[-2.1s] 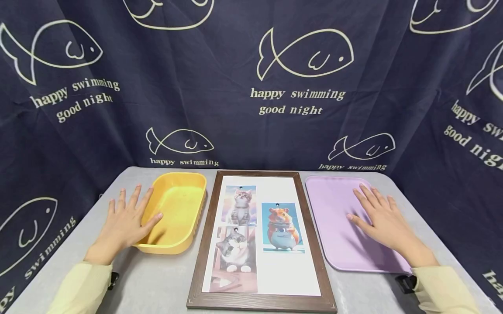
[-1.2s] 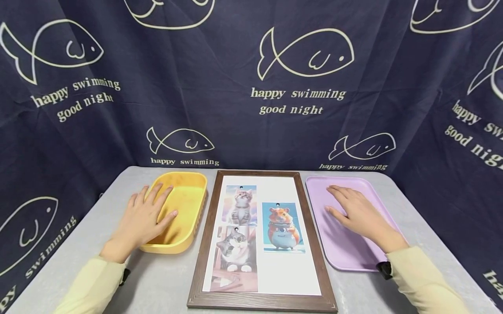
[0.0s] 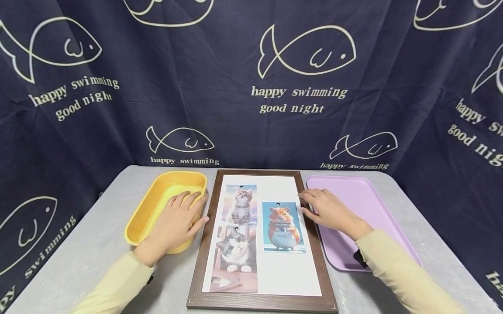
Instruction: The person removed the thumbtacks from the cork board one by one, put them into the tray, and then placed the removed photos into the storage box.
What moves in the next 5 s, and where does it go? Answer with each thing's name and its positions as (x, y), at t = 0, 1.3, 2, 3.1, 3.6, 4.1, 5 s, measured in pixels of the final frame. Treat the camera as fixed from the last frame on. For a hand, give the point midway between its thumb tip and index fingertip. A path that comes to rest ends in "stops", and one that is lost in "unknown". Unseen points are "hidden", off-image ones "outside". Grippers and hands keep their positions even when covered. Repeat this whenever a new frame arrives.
left hand: (211, 208) (251, 226) (264, 226) (273, 231) stops
right hand: (305, 203) (287, 207) (280, 209) stops

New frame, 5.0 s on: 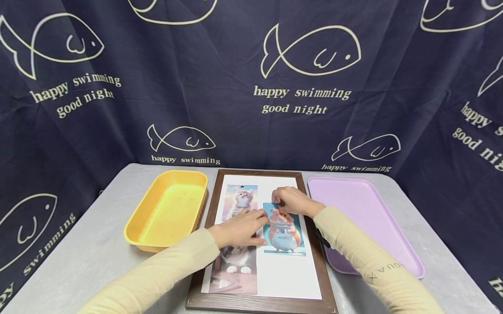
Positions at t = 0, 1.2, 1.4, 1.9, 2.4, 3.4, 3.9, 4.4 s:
black thumbtack: (277, 202) (279, 199) (283, 197) (292, 195) (304, 194) (321, 194) (321, 196) (321, 202)
right hand: (283, 207) (285, 202) (288, 200) (298, 198) (311, 197) (327, 198) stops

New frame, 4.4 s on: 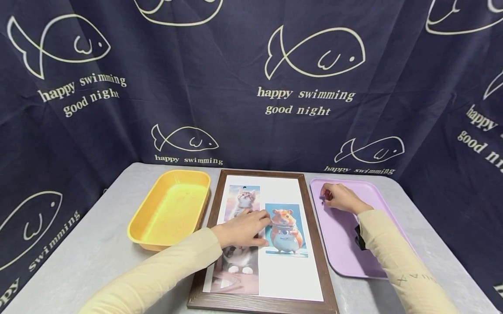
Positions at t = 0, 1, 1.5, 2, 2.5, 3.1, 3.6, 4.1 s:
right hand: (330, 201) (320, 199) (311, 201) (303, 204) (299, 208) stops

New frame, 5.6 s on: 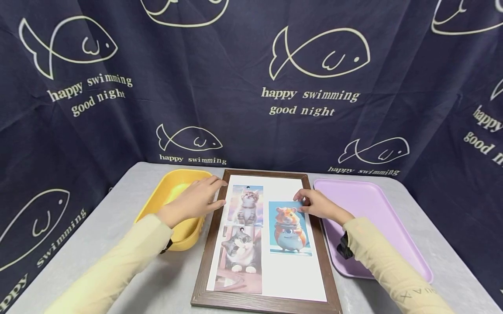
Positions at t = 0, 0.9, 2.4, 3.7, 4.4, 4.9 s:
blue hamster photo: (289, 228) (289, 227) (291, 223) (284, 213) (267, 213) (257, 212)
left hand: (230, 194) (184, 185) (157, 194) stops
right hand: (302, 206) (303, 205) (305, 199) (299, 190) (282, 190) (272, 189)

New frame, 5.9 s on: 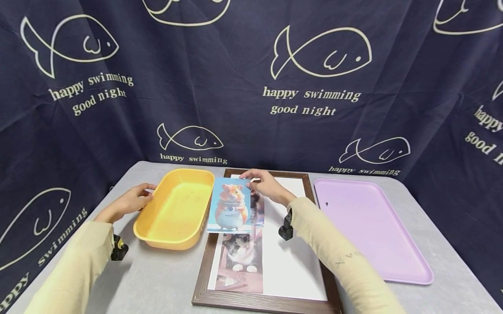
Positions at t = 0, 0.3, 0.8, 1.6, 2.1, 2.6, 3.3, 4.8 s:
blue hamster photo: (231, 205) (223, 201) (208, 199) (189, 198) (190, 204) (187, 206) (183, 215) (183, 215)
right hand: (249, 182) (242, 180) (229, 178) (212, 178) (207, 181) (206, 185) (207, 188) (223, 185)

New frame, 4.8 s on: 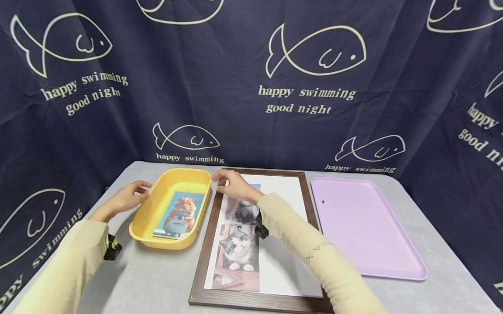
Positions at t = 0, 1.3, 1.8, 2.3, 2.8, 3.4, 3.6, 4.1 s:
left hand: (154, 191) (174, 182) (188, 182) (206, 188) (222, 194) (232, 204) (233, 205) (237, 209)
right hand: (219, 185) (251, 184) (257, 183) (258, 182) (255, 183) (252, 185) stops

